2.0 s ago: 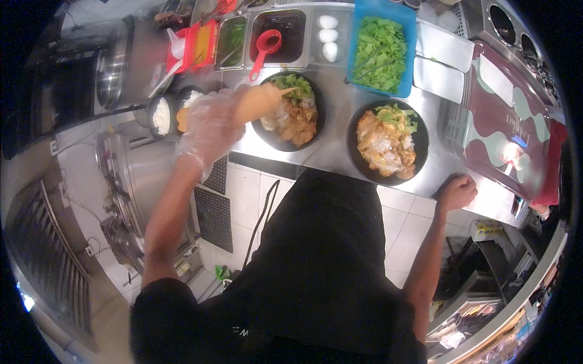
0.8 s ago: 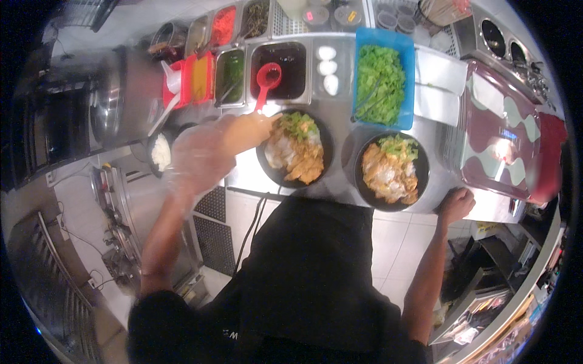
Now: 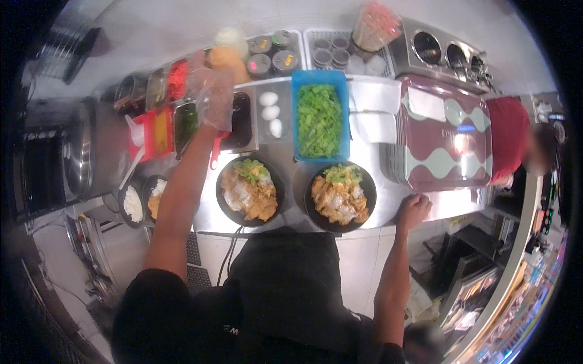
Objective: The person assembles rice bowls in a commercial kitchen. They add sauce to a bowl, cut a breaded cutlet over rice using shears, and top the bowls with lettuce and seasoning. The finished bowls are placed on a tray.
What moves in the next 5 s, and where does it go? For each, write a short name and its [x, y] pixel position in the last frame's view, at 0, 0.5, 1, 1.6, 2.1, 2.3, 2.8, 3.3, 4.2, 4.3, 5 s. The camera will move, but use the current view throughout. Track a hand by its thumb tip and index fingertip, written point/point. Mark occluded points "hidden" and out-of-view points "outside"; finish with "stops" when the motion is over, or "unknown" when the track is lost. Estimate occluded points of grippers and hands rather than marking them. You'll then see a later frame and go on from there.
metal seasoning shaker with pink label: [259, 66] [260, 62] [343, 222] [348, 196] [334, 189] [324, 189] [341, 234] [318, 216] [240, 192] [238, 189] [234, 217]
left hand: [242, 75]/[231, 59] [263, 68]/[256, 64] [353, 234]/[327, 192] [350, 205]/[339, 176] [336, 198]/[328, 170] [328, 196]/[315, 170] [340, 242]/[336, 217] [324, 225]/[313, 202] [257, 192]/[232, 175] [253, 191]/[225, 175] [249, 230]/[228, 209]
right hand: [418, 196]/[419, 197] [418, 193]/[419, 193] [376, 216]/[373, 192] [413, 195]/[407, 191] [410, 195]/[407, 192] [411, 194]/[408, 191] [411, 194]/[408, 191] [412, 192]/[408, 190] [416, 192]/[414, 190] [418, 193]/[415, 191] [389, 238]/[383, 237]

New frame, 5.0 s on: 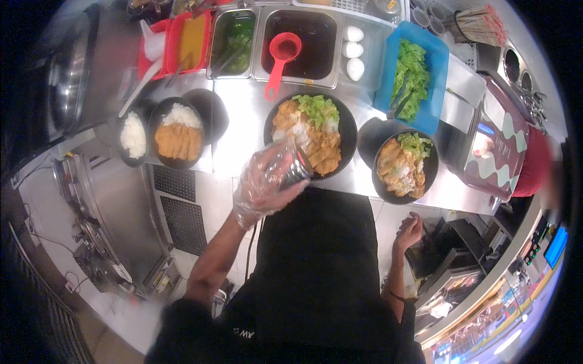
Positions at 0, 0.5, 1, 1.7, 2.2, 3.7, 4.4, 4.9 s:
metal seasoning shaker with pink label: [292, 167] [254, 139] [302, 64] outside stops
black rice bowl with cutlet, egg and lettuce: [404, 167] [404, 167] [403, 166] [476, 194] [503, 160] [520, 168] stops
left hand: [300, 184]/[291, 158] [269, 154]/[230, 113] [385, 2]/outside [445, 53]/[435, 40] [451, 112]/[436, 99] [493, 147]/[484, 151] [508, 82]/[496, 70] [503, 73]/[496, 62]
right hand: [417, 217]/[411, 213] [413, 229]/[408, 223] [403, 202]/[397, 188] [470, 229]/[464, 219] [503, 185]/[501, 181] [485, 162]/[473, 161] [472, 158]/[466, 163] [480, 170]/[471, 172]

